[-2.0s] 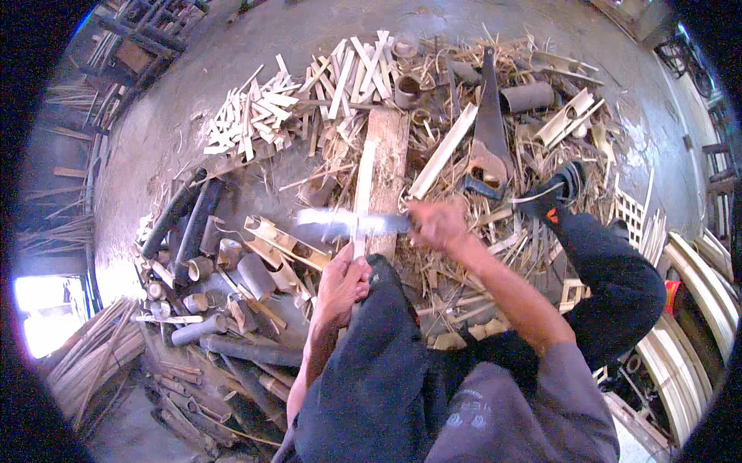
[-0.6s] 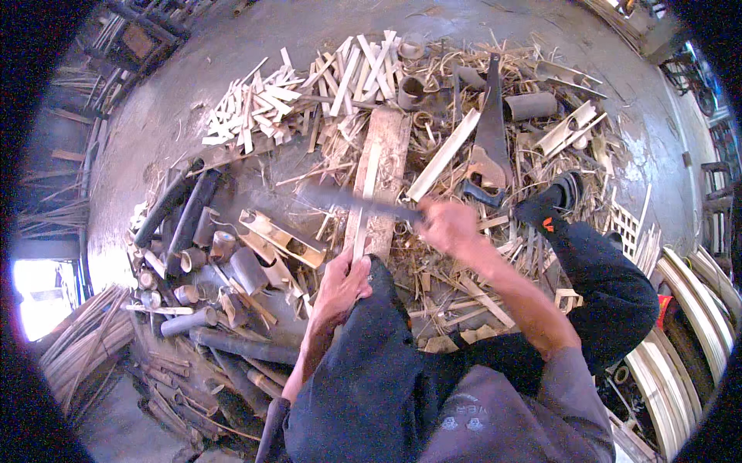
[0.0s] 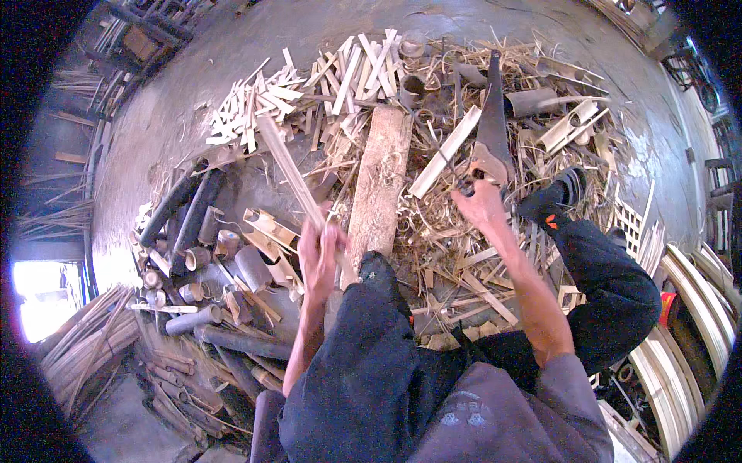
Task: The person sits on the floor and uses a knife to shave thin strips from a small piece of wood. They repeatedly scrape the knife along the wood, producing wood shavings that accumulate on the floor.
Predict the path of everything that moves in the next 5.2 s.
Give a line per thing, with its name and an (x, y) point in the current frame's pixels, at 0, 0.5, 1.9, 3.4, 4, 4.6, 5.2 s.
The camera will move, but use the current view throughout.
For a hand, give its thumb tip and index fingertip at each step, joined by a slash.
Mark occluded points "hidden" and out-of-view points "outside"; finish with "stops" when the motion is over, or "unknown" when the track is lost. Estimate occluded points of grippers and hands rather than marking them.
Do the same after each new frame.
long knife with black handle: (454, 174) (429, 181) (391, 180) (342, 201) (360, 238) (339, 254) (346, 251)
thin bamboo strip: (292, 174) (337, 189) (394, 204) (358, 230) (360, 237) (357, 243) (350, 249)
left hand: (328, 225)/(327, 211) (320, 168)/(317, 155) (402, 214)/(400, 194) (330, 224)/(343, 230) (290, 246)/(305, 251) (286, 253)/(297, 253) (279, 251)/(286, 248)
right hand: (455, 192)/(467, 191) (435, 220)/(439, 201) (424, 218)/(415, 253) (384, 257)/(384, 234) (380, 261)/(379, 265) (376, 283)/(376, 283) (390, 284)/(395, 285)

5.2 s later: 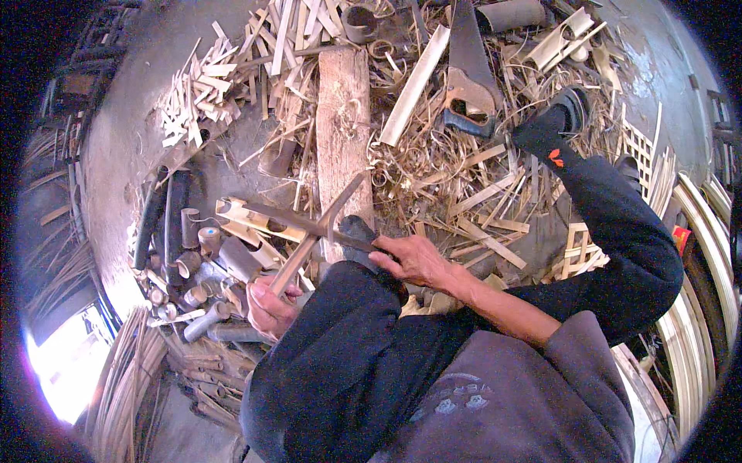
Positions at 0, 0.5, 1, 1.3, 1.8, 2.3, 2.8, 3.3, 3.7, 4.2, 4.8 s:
long knife with black handle: (319, 229) (367, 194) (352, 139) (326, 156) (324, 173) (334, 172) (312, 160) (290, 154) (285, 158) (311, 171) (329, 162)
thin bamboo strip: (315, 235) (305, 227) (309, 172) (353, 176) (358, 181) (360, 182) (357, 183) (347, 178) (351, 175) (339, 197) (324, 180)
left hand: (239, 264)/(248, 254) (225, 248)/(232, 235) (309, 171)/(305, 155) (362, 184)/(350, 178) (370, 190)/(361, 177) (371, 193)/(361, 175) (364, 191)/(356, 172) (351, 184)/(344, 165) (362, 198)/(343, 166) (289, 230)/(271, 211) (300, 123)/(290, 127)
right hand: (373, 257)/(381, 251) (396, 221)/(408, 225) (392, 209)/(382, 164) (388, 216)/(374, 237) (380, 222)/(389, 263) (386, 230)/(365, 216) (374, 243)/(359, 196) (364, 241)/(343, 191) (367, 248)/(345, 198) (365, 219)/(367, 180) (360, 186)/(366, 170)

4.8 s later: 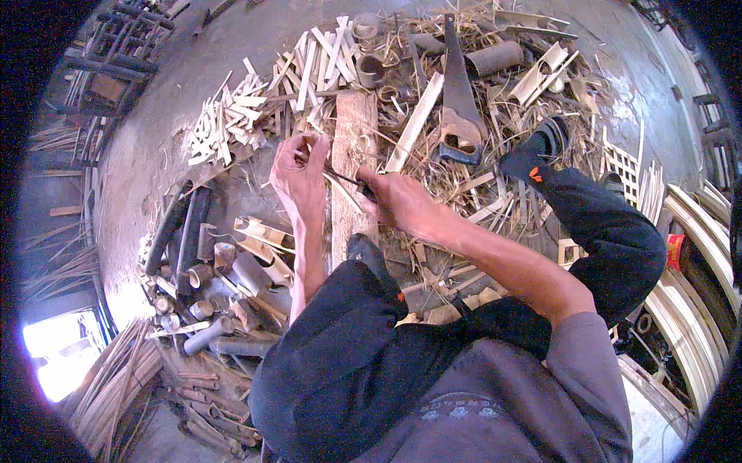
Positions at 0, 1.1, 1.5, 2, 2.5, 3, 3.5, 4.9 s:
long knife with black handle: (342, 177) (357, 206) (345, 227) (387, 189) (378, 203) (369, 217) (377, 206) hidden
thin bamboo strip: (339, 185) (341, 188) (306, 183) (299, 189) (325, 210) (322, 213) (312, 213) (275, 78)
left hand: (323, 139)/(315, 143) (326, 143)/(318, 150) (264, 168)/(264, 167) (244, 191)/(248, 196) (285, 221)/(306, 229) (290, 219)/(303, 226) (273, 224)/(290, 230) (322, 208)/(331, 207)
right hand: (366, 198)/(371, 185) (391, 228)/(386, 210) (407, 246)/(408, 230) (409, 228)/(424, 217) (384, 246)/(391, 240) (398, 245)/(407, 244) (396, 235)/(407, 238) (421, 230)/(432, 230)

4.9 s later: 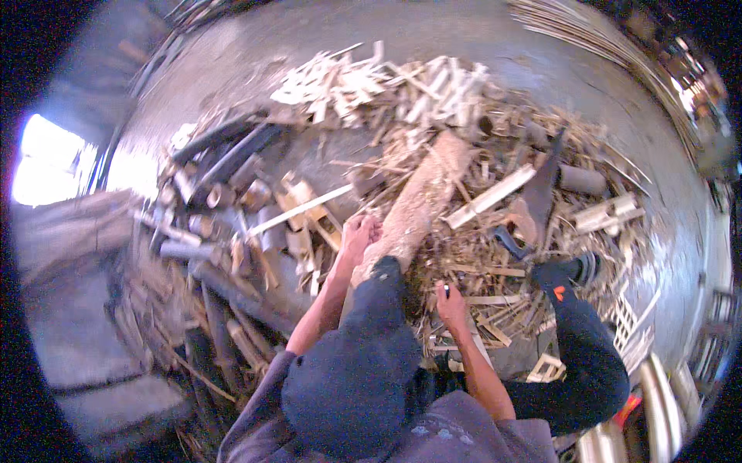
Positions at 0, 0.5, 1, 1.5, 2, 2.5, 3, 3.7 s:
long knife with black handle: hidden hidden (441, 250) (387, 235) (458, 190) (444, 199) (444, 203) (443, 188)
thin bamboo strip: (299, 210) (283, 221) (351, 191) (367, 191) (417, 205) (433, 223) (435, 227) (442, 222)
left hand: (371, 217)/(378, 221) (268, 224)/(274, 221) (332, 188)/(334, 181) (358, 182)/(354, 171) (404, 201)/(419, 212) (429, 222)/(435, 234) (434, 224)/(440, 231) (432, 219)/(440, 230)
right hand: (439, 284)/(445, 288) (434, 288)/(443, 288) (440, 280)/(445, 286) (400, 279)/(408, 278) (452, 258)/(461, 215) (465, 247)/(447, 278) (471, 247)/(448, 290) (453, 258)/(449, 233)

